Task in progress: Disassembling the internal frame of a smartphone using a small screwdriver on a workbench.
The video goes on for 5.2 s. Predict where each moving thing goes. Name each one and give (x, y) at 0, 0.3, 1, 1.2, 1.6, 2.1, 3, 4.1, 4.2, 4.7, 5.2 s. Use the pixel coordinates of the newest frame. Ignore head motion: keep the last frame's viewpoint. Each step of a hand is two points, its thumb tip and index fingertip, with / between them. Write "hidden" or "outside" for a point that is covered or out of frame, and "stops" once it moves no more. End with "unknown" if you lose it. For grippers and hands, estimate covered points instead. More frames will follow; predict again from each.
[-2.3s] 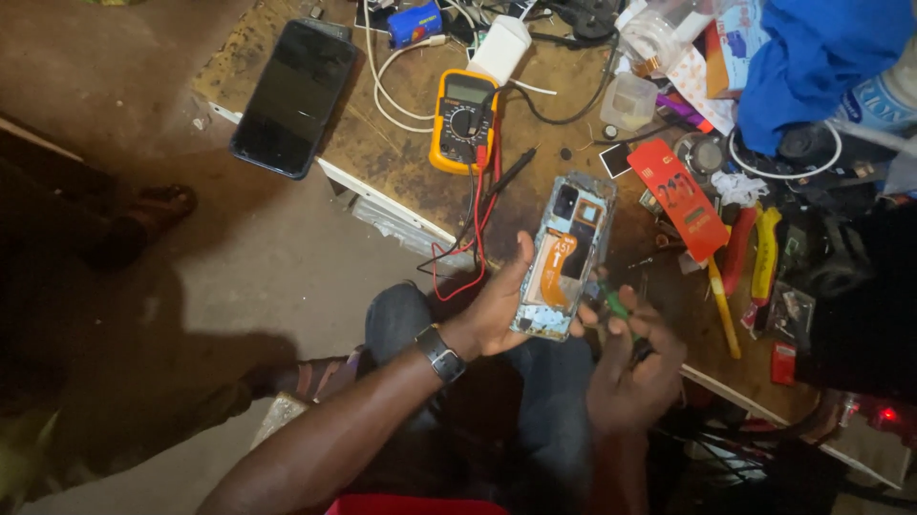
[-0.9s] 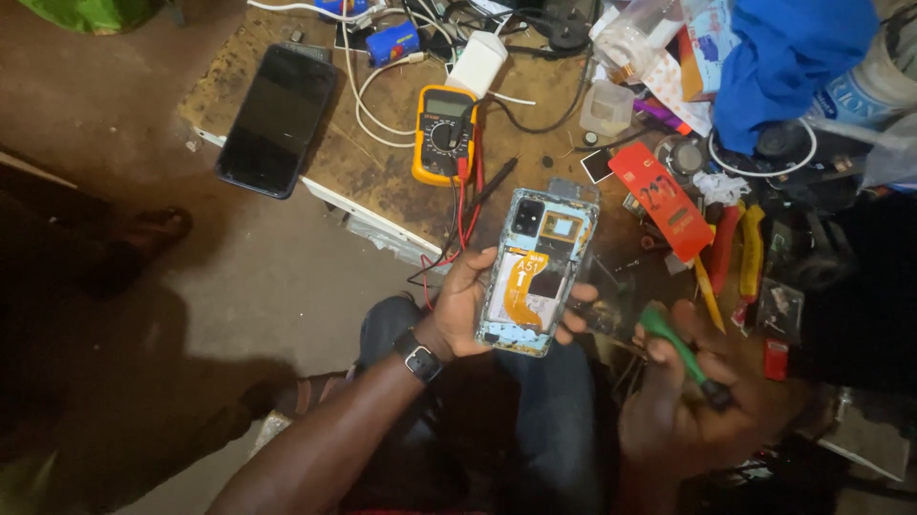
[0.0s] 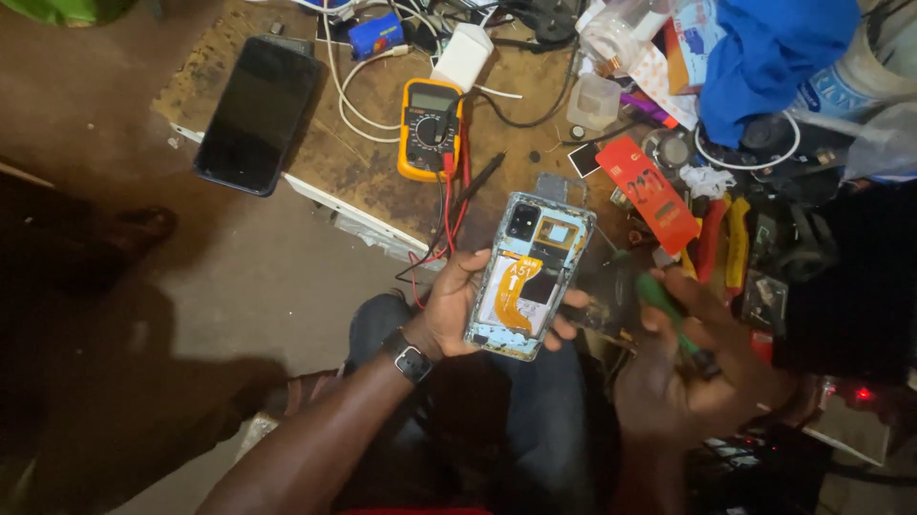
light blue smartphone with exposed internals: (529, 276) (530, 274) (527, 275) (529, 273) (526, 276) (527, 278) (509, 282) (509, 288) stops
small green screwdriver: (661, 302) (656, 292) (634, 285) (631, 276) (632, 276) (628, 274) (611, 245) (627, 230) (620, 232) (626, 243) (625, 253)
left hand: (488, 253)/(568, 268) (489, 254)/(568, 265) (492, 253)/(564, 261) (492, 253)/(567, 263) (494, 254)/(566, 265) (490, 243)/(572, 265) (482, 229)/(561, 264) (485, 235)/(559, 263) stops
right hand: (661, 295)/(675, 298) (663, 292)/(670, 297) (639, 289)/(646, 274) (637, 285)/(657, 297) (642, 280)/(669, 297) (639, 279)/(651, 290) (608, 257)/(611, 236) (607, 217)/(653, 222) (617, 235)/(622, 233) (615, 229)/(640, 234) (619, 263)/(612, 257)

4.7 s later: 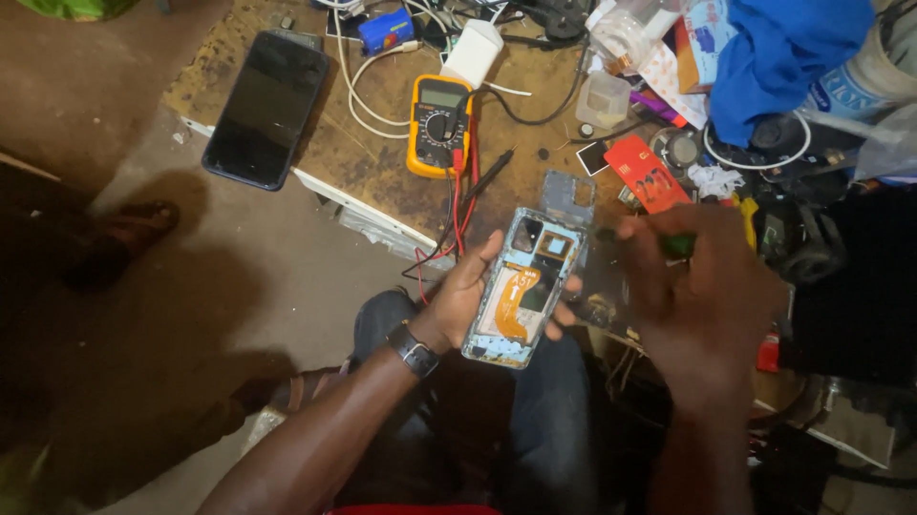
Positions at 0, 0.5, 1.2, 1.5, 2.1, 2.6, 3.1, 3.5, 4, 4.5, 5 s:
left hand: (497, 232)/(572, 257) (500, 233)/(574, 261) (500, 233)/(573, 258) (501, 233)/(571, 262) (500, 231)/(572, 264) (499, 229)/(574, 270) (500, 231)/(573, 261) (503, 234)/(573, 265) (501, 237)/(565, 271) (518, 251)/(561, 286) (515, 249)/(564, 272)
right hand: (633, 226)/(657, 231) (636, 260)/(629, 254) (642, 224)/(672, 231) (633, 230)/(662, 229) (643, 218)/(657, 214) (621, 230)/(634, 219) (621, 243)/(641, 217) (649, 260)/(666, 233) (578, 251)/(595, 240) (586, 234)/(586, 227) (579, 231)/(581, 221)

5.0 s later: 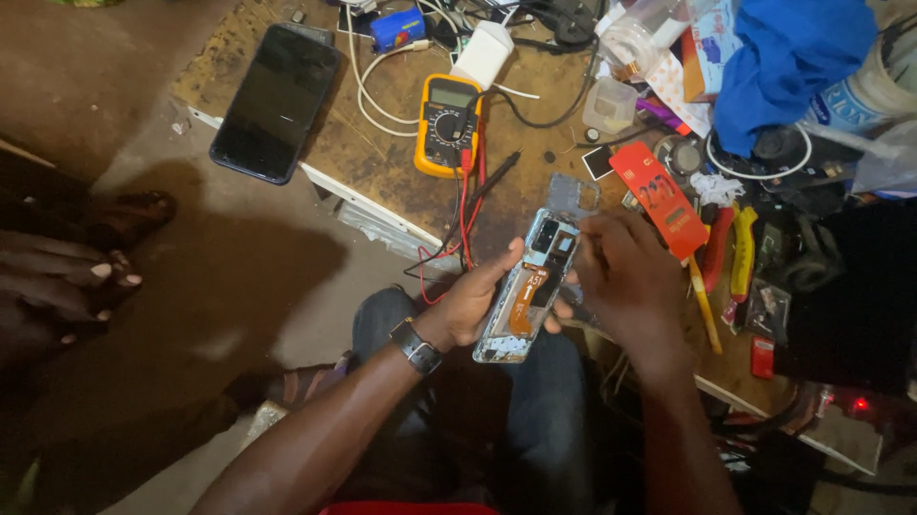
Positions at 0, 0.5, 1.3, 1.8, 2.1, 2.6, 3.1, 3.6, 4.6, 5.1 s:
light blue smartphone with exposed internals: (527, 288) (526, 287) (508, 262) (520, 276) (525, 282) (523, 282) (523, 277) (520, 274) stops
small green screwdriver: hidden hidden hidden (640, 330) (663, 343) (637, 355) (613, 382) (597, 389) (566, 379) (537, 379)
left hand: (520, 252)/(568, 276) (521, 248)/(568, 282) (483, 223)/(547, 245) (492, 221)/(569, 240) (497, 225)/(575, 252) (494, 224)/(573, 251) (488, 220)/(568, 241) (485, 219)/(564, 240) (487, 223)/(562, 245) (489, 223)/(560, 249)
right hand: (584, 235)/(586, 225) (587, 234)/(585, 225) (595, 248)/(592, 239) (676, 311)/(661, 296) (706, 363)/(697, 336) (664, 370)/(679, 381) (645, 382)/(652, 386) (622, 395)/(632, 392) (588, 393)/(593, 387) (543, 393)/(556, 381)

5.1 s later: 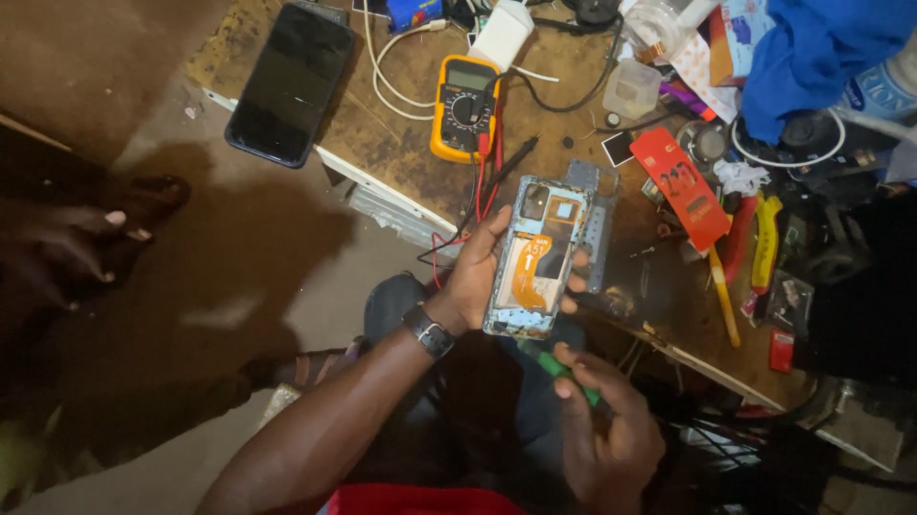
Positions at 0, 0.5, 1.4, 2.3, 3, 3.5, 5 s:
small green screwdriver: (555, 368) (557, 372) (613, 376) (602, 373) (584, 360) (582, 370) (614, 372)
right hand: (561, 381)/(575, 370) (576, 384)/(579, 382) (643, 386)/(661, 389) (631, 382)/(650, 380) (607, 366)/(621, 360) (604, 374)/(616, 368) (647, 381)/(660, 379)

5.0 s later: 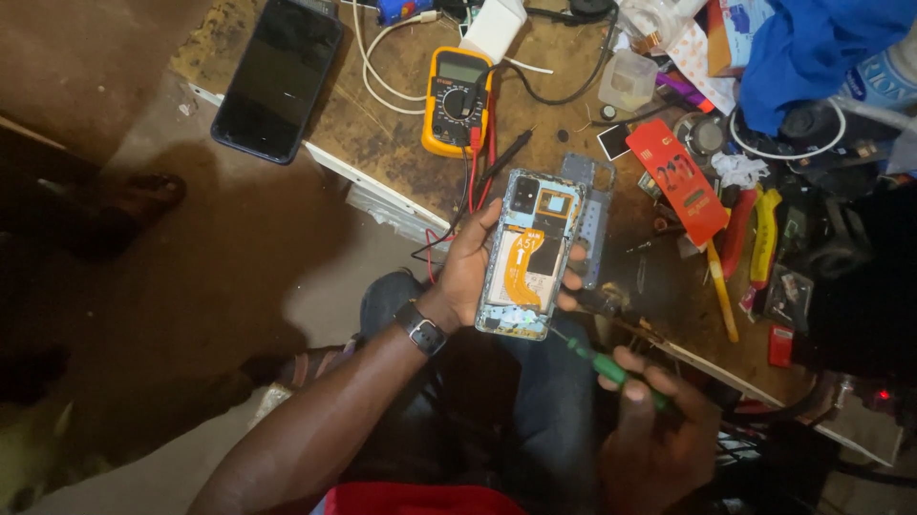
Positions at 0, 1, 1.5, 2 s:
light blue smartphone with exposed internals: (529, 255) (535, 266) stops
small green screwdriver: (609, 369) (600, 295) (659, 314) (665, 317)
left hand: (496, 202)/(574, 226) (513, 221)/(575, 259) (509, 217)/(585, 248) (509, 218)/(586, 249)
right hand: (642, 378)/(656, 376) (613, 328)/(626, 315) (686, 339)/(714, 333) (691, 340)/(701, 337)

